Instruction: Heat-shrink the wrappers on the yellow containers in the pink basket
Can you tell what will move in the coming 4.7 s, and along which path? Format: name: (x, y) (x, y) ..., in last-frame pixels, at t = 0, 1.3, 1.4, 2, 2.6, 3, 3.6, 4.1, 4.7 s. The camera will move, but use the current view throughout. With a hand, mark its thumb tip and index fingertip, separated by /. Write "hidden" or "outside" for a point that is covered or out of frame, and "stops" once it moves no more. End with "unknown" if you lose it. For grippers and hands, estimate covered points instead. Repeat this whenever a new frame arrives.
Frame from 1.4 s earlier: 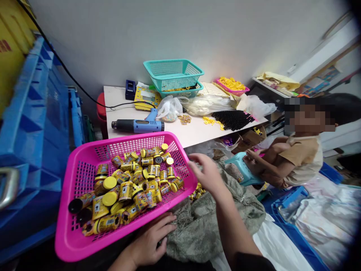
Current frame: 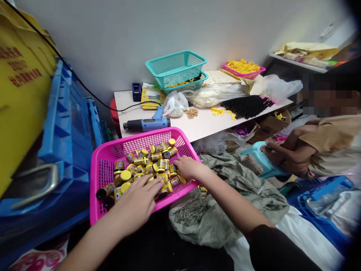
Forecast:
small yellow container: hidden hidden hidden (135, 170) (221, 197) hidden hidden hidden hidden
small yellow container: hidden hidden hidden hidden hidden hidden (191, 167) (226, 165) (237, 174)
small yellow container: hidden hidden hidden hidden hidden hidden hidden (173, 156) (214, 179)
left hand: (155, 196)/(168, 187) (217, 216)/(219, 198) unknown
right hand: (179, 170)/(174, 166) (215, 172)/(216, 172) (209, 162)/(209, 161) (160, 150)/(158, 142) (225, 155)/(220, 155) (170, 144)/(168, 143) (187, 178)/(188, 162) (222, 170)/(218, 162) (239, 178)/(234, 173)

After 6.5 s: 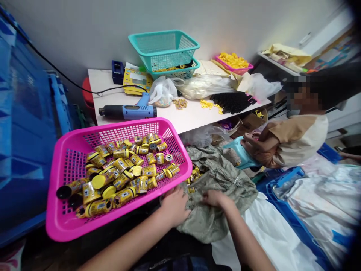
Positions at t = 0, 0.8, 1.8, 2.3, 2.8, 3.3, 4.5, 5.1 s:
grey-green woven sack: (214, 194) (206, 201) stops
small yellow container: hidden hidden hidden (89, 192) (178, 183) hidden hidden hidden
left hand: (191, 212)/(186, 200) (104, 183)/(107, 174) (105, 183)/(106, 172) (80, 189)/(93, 184) (181, 180)/(182, 178) (150, 180)/(151, 174) (172, 191)/(162, 187) (120, 173)/(117, 160)
right hand: (199, 192)/(204, 193) (158, 136)/(156, 125) (196, 155)/(193, 148) (152, 147)/(148, 140) unknown

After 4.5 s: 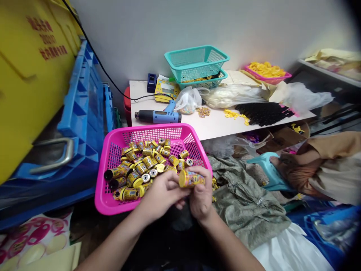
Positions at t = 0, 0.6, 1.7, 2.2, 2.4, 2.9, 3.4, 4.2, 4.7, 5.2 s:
small yellow container: hidden hidden hidden hidden hidden (165, 173) (224, 186) hidden hidden hidden
small yellow container: hidden hidden hidden hidden hidden (193, 175) (248, 178) hidden hidden hidden
left hand: (196, 191)/(184, 187) (146, 168)/(144, 156) (204, 191)/(207, 181) (151, 167)/(153, 161) (150, 169)/(151, 163) (166, 177)/(166, 168) (228, 196)/(234, 190) (146, 170)/(146, 172) (157, 171)/(159, 168) (166, 178)/(167, 168)
right hand: (202, 185)/(193, 171) (196, 149)/(194, 146) (237, 173)/(232, 164) (187, 156)/(180, 152) (181, 156)/(178, 153) (190, 180)/(191, 170) (253, 178)/(241, 174) (170, 160)/(175, 160) (182, 178)/(183, 166) (183, 184)/(185, 163)

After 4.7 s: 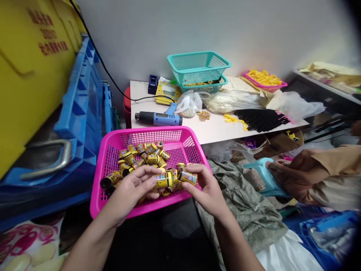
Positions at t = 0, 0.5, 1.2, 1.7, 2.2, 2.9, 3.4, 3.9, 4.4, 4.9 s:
small yellow container: (188, 177) (190, 184) (220, 185) hidden hidden hidden hidden hidden hidden hidden
small yellow container: hidden hidden hidden hidden (155, 179) (164, 185) (167, 187) hidden hidden hidden
left hand: (159, 177)/(160, 173) (169, 185)/(169, 174) (176, 183)/(177, 179) (151, 177)/(153, 171) (152, 178)/(149, 173) (161, 197)/(163, 179) (168, 195)/(166, 173) (154, 175)/(156, 169) (154, 178)/(155, 175) (158, 190)/(160, 178)
right hand: (185, 184)/(187, 172) (187, 191)/(188, 169) (229, 185)/(230, 182) (182, 174)/(174, 169) (180, 193)/(177, 171) (171, 188)/(165, 175) (175, 196)/(179, 181) (224, 182)/(222, 178) (175, 180)/(173, 175) (178, 192)/(175, 175)

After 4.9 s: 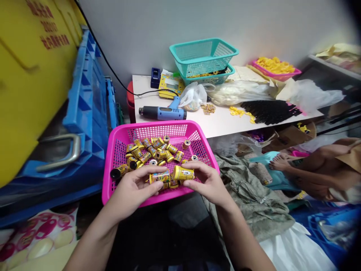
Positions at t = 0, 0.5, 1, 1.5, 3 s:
small yellow container: (160, 178) (217, 187) hidden hidden hidden
small yellow container: (184, 174) (246, 165) hidden hidden hidden
left hand: (164, 182)/(166, 171) (216, 194)/(218, 184) (178, 188)/(180, 185) (153, 178)/(150, 173) (173, 192)/(177, 174)
right hand: (184, 184)/(181, 167) (248, 169)/(245, 163) (229, 160)/(225, 155) (163, 160)/(156, 156) (190, 184)/(189, 170)

